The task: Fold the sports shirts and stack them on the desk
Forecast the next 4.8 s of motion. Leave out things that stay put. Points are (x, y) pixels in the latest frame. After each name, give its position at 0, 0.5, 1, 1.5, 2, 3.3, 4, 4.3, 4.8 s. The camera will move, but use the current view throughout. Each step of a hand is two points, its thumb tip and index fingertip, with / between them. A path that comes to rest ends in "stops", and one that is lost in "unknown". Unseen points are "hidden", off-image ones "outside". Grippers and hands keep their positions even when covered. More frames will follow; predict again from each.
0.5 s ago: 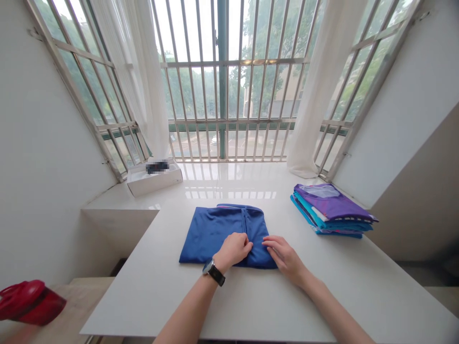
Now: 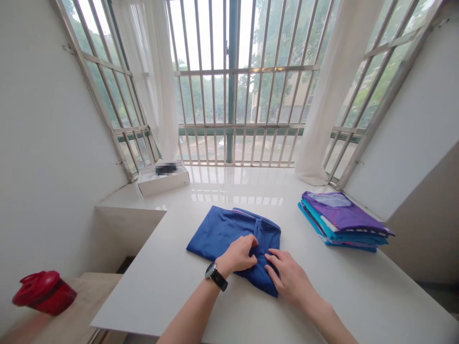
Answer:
navy blue sports shirt: (238, 244) (258, 261) (259, 260) (259, 261) stops
left hand: (252, 258)/(257, 248) (242, 274)/(258, 272) (241, 272)/(255, 271) (245, 270)/(250, 271) (249, 272)/(250, 274) (234, 271)/(230, 270) (232, 267)/(228, 269) (228, 267)/(239, 273) (260, 303)/(264, 276)
right hand: (268, 265)/(263, 257) (258, 301)/(255, 307) (276, 270)/(279, 269) (278, 266)/(282, 275) (288, 274)/(286, 268) (278, 266)/(279, 274) (284, 268)/(286, 271) (283, 273)/(283, 277) (281, 273)/(274, 269)

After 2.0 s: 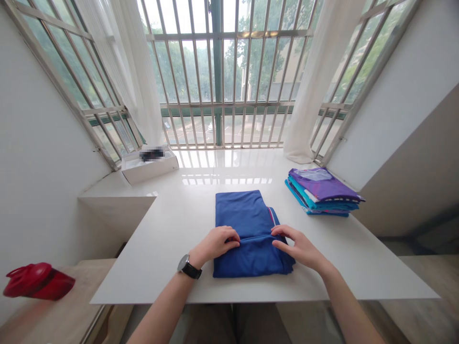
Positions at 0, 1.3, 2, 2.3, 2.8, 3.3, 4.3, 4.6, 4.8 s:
navy blue sports shirt: (248, 233) (249, 234) (250, 235) (250, 236) (249, 235) (248, 235) (243, 238) (244, 237) (239, 236)
left hand: (239, 243)/(240, 245) (225, 244)/(221, 243) (223, 240)/(220, 243) (219, 241)/(230, 245) (248, 267)/(252, 245) (245, 270)/(248, 243) (266, 287)/(270, 272) (223, 254)/(223, 238) (215, 262)/(214, 242)
right hand: (274, 241)/(273, 236) (265, 235)/(266, 242) (270, 237)/(272, 239) (270, 241)/(270, 244) (267, 241)/(262, 239) (260, 253)/(267, 232) (265, 268)/(265, 251) (260, 275)/(255, 255) (270, 259)/(260, 242)

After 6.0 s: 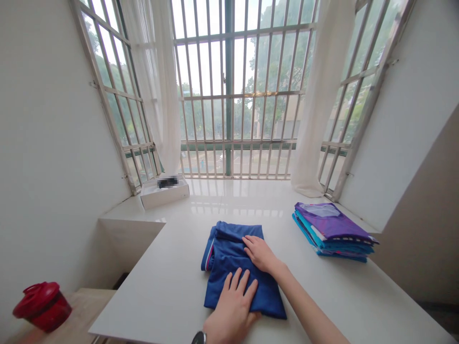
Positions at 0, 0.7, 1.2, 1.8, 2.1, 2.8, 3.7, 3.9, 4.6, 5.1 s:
left hand: (260, 315)/(259, 282) (243, 246)/(239, 229) (242, 249)/(238, 234) (227, 237)/(230, 233) (229, 236)/(230, 233) (236, 232)/(234, 224) (235, 238)/(230, 226) (236, 237)/(231, 225) (243, 308)/(244, 278) (241, 305)/(242, 281)
right hand: (246, 247)/(242, 238) (250, 241)/(247, 237) (247, 242)/(255, 230) unknown

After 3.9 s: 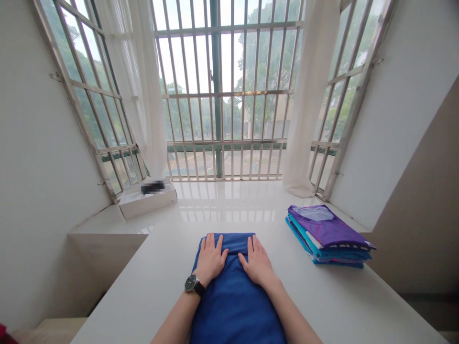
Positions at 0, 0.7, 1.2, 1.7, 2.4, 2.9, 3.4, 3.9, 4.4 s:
navy blue sports shirt: (234, 288) (235, 288) (232, 290) (231, 306) (236, 330) (233, 301) (233, 293) stops
left hand: (227, 249)/(222, 235) (235, 343)/(236, 303) (232, 342)/(234, 308) outside outside (212, 301)/(217, 304) (209, 285)/(195, 301) (199, 290)/(199, 291) (189, 316)/(190, 308)

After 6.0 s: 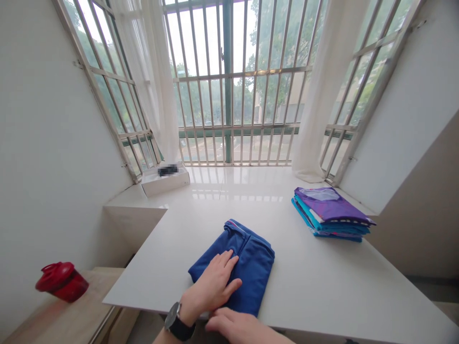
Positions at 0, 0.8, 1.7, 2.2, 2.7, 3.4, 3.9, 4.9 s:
navy blue sports shirt: (236, 269) (234, 254) (233, 258) (232, 258) (234, 258) (231, 260) (238, 264) (243, 262)
left hand: (239, 283)/(241, 259) (243, 227)/(248, 226) (254, 221)/(256, 225) (255, 224)/(254, 224) (244, 218)/(247, 218) (224, 223)/(221, 226) (228, 223)/(225, 227) (230, 222)/(228, 226)
right hand: (215, 336)/(208, 330) (260, 221)/(259, 222) (257, 225)/(254, 222) (256, 221)/(253, 225) (254, 223)/(250, 224) (254, 223)/(253, 228) (255, 225)/(255, 230) (256, 223)/(253, 224)

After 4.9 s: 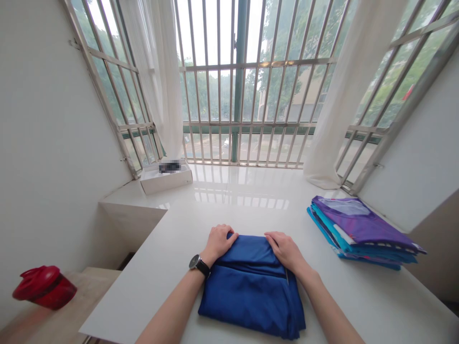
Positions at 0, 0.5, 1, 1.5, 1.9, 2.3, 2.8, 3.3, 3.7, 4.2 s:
navy blue sports shirt: (252, 284) (251, 283) (252, 283) (251, 283) (252, 281) (252, 276) stops
left hand: (237, 233)/(234, 237) (237, 233)/(234, 236) (236, 233)/(233, 236) (237, 234)/(233, 236) (236, 234)/(233, 235) (232, 232)/(229, 237) (223, 275)/(220, 268) (224, 273)/(221, 269) (224, 270)/(222, 265) (227, 266)/(223, 262)
right hand: (269, 235)/(263, 236) (272, 240)/(268, 242) (275, 237)/(274, 243) (258, 247)/(258, 233) (259, 251)/(263, 233) (279, 230)/(273, 230) (264, 266)/(269, 270) (264, 281)/(261, 272) (265, 283)/(268, 276) (264, 280)/(275, 282)

